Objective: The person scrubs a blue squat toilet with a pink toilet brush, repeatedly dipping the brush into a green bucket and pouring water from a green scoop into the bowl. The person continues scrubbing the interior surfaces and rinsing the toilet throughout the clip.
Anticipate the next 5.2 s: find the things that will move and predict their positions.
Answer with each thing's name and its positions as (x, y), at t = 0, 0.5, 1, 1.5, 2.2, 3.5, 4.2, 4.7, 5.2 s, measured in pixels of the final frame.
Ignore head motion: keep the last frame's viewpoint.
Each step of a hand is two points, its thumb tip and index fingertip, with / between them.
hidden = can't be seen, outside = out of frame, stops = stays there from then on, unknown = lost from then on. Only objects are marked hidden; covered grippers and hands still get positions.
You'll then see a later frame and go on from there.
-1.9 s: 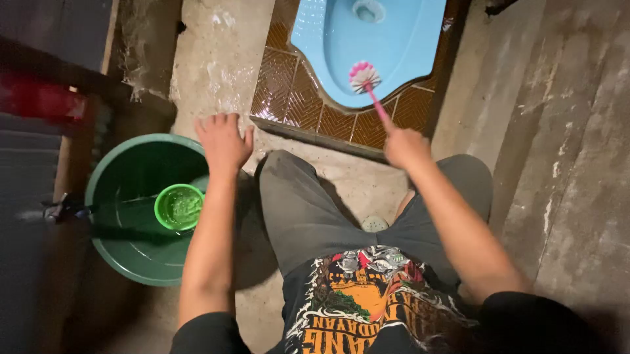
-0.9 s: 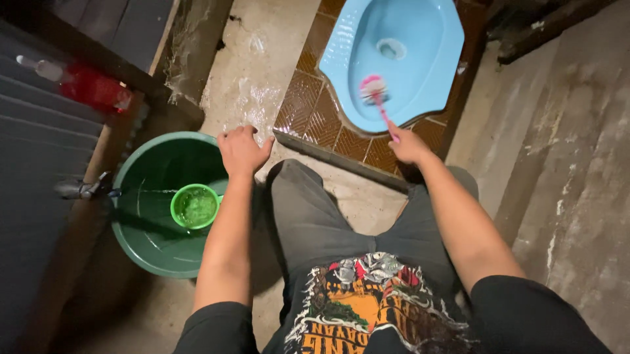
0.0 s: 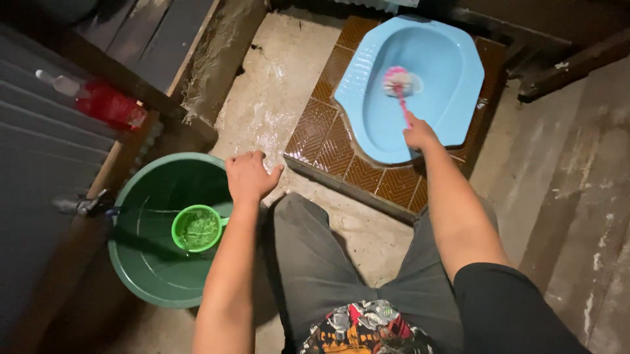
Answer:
pink toilet brush: (402, 99) (385, 117) (397, 141) (403, 154) (340, 142) (321, 163) (326, 170) (340, 164) (327, 138)
right hand: (403, 130)/(405, 113) (384, 155)/(389, 133) (400, 176)/(401, 155) (413, 191)/(411, 170) (356, 188)/(349, 162) (356, 207)/(342, 183) (368, 216)/(351, 191) (368, 219)/(357, 191) (353, 189)/(343, 160)

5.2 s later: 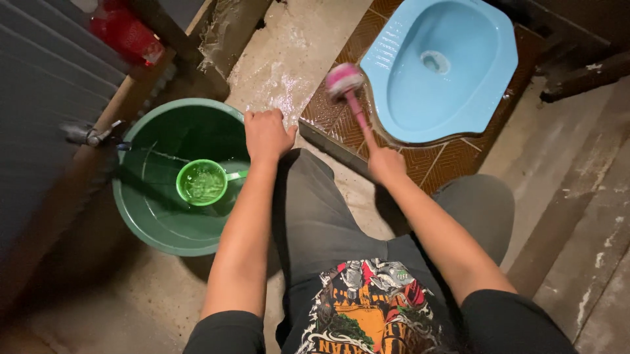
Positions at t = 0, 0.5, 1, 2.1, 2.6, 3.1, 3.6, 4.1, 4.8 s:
pink toilet brush: (353, 102) (335, 76) (363, 36) (353, 95) (368, 122) (371, 138) (460, 82) (481, 60) (486, 68)
left hand: (295, 128)/(279, 122) (292, 126)/(278, 122) (291, 124)/(278, 120) (292, 126)/(278, 121) (293, 126)/(278, 121) (293, 128)/(279, 124) (299, 126)/(280, 120) (297, 126)/(284, 116) (375, 88)/(367, 77)
right hand: (371, 159)/(365, 128) (366, 128)/(353, 102) (370, 86)/(369, 53) (365, 152)/(360, 124) (389, 177)/(382, 148) (404, 189)/(394, 161) (449, 125)/(453, 107) (476, 95)/(474, 72) (475, 108)/(479, 92)

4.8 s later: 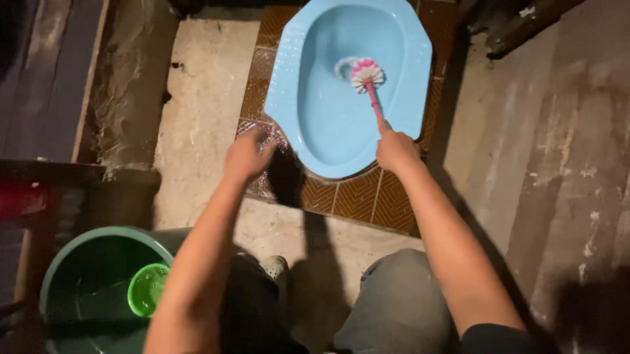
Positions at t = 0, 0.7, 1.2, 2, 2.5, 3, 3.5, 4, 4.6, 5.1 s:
pink toilet brush: (373, 95) (357, 129) (325, 178) (343, 179) (355, 178) (331, 182) (363, 147) (331, 118) (311, 63) (364, 58)
left hand: (276, 145)/(267, 135) (291, 150)/(285, 145) (293, 161)/(286, 155) (299, 167)/(293, 160) (298, 169)/(291, 161) (299, 167)/(292, 160) (298, 151)/(290, 142) (277, 128)/(275, 126) (266, 127)/(267, 128) (251, 128)/(253, 129)
right hand: (377, 144)/(378, 120) (364, 183)/(365, 154) (352, 219)/(348, 192) (362, 220)/(355, 191) (370, 218)/(364, 189) (352, 222)/(351, 196) (377, 195)/(373, 165) (326, 154)/(334, 125) (310, 104)/(316, 84) (362, 111)/(366, 77)

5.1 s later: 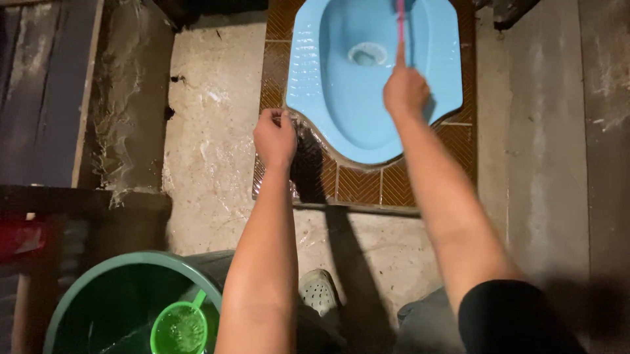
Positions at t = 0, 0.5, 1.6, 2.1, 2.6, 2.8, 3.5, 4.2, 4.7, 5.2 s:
pink toilet brush: (401, 18) (470, 48) (379, 93) (372, 86) (412, 86) (389, 101) (422, 118) (406, 126) (388, 94) (365, 79)
left hand: (284, 113)/(285, 115) (314, 101)/(311, 105) (320, 105)/(315, 110) (328, 109)/(323, 114) (326, 108)/(321, 112) (320, 110)/(315, 114) (312, 110)/(308, 115) (315, 110)/(310, 114) (323, 111)/(318, 113) (332, 114)/(327, 115)
right hand: (404, 77)/(402, 41) (470, 94)/(472, 50) (413, 132)/(399, 104) (388, 114)/(383, 90) (438, 133)/(414, 89) (424, 132)/(413, 109) (465, 149)/(446, 127) (440, 156)/(413, 132) (415, 139)/(408, 117) (381, 117)/(377, 96)

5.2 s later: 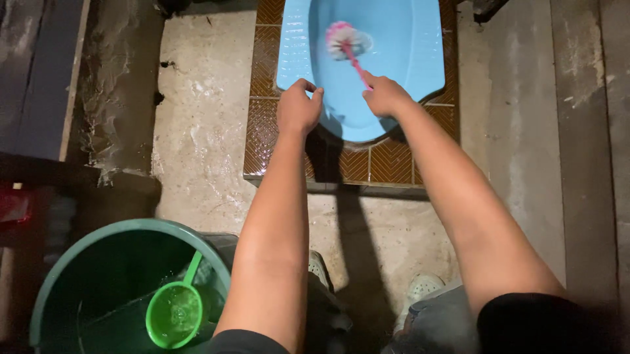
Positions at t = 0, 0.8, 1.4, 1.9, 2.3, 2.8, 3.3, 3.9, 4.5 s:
pink toilet brush: (351, 57) (369, 68) (366, 97) (395, 77) (364, 93) (403, 89) (392, 98) (342, 56) (297, 17)
left hand: (320, 90)/(316, 92) (318, 90)/(312, 94) (323, 89)/(317, 92) (320, 90)/(314, 92) (319, 90)/(313, 93) (318, 91)/(312, 96) (309, 93)/(302, 98) (286, 77)/(287, 86) (285, 98)/(284, 103)
right hand: (366, 93)/(363, 75) (403, 104)/(399, 94) (408, 127)/(397, 111) (416, 121)/(407, 100) (403, 132)/(391, 113) (443, 123)/(421, 104) (450, 123)/(412, 108) (383, 101)/(370, 76) (332, 69)/(319, 42)

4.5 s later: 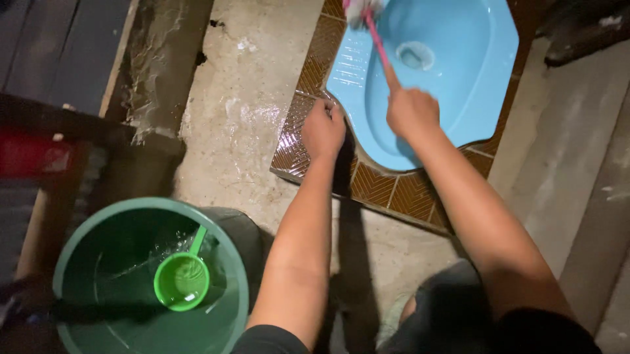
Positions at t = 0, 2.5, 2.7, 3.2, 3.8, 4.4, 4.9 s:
pink toilet brush: (374, 33) (294, 129) (305, 133) (370, 172) (316, 122) (350, 170) (342, 169)
left hand: (335, 108)/(332, 110) outside (115, 247)/(68, 255) (308, 163)/(295, 159) (271, 138)/(277, 140) (278, 155)/(277, 154) (273, 156)/(273, 153)
right hand: (392, 97)/(388, 64) (337, 179)/(331, 154) (353, 179)/(340, 156) (422, 231)/(399, 203) (346, 180)/(334, 146) (389, 230)/(375, 194) (384, 232)/(373, 196)

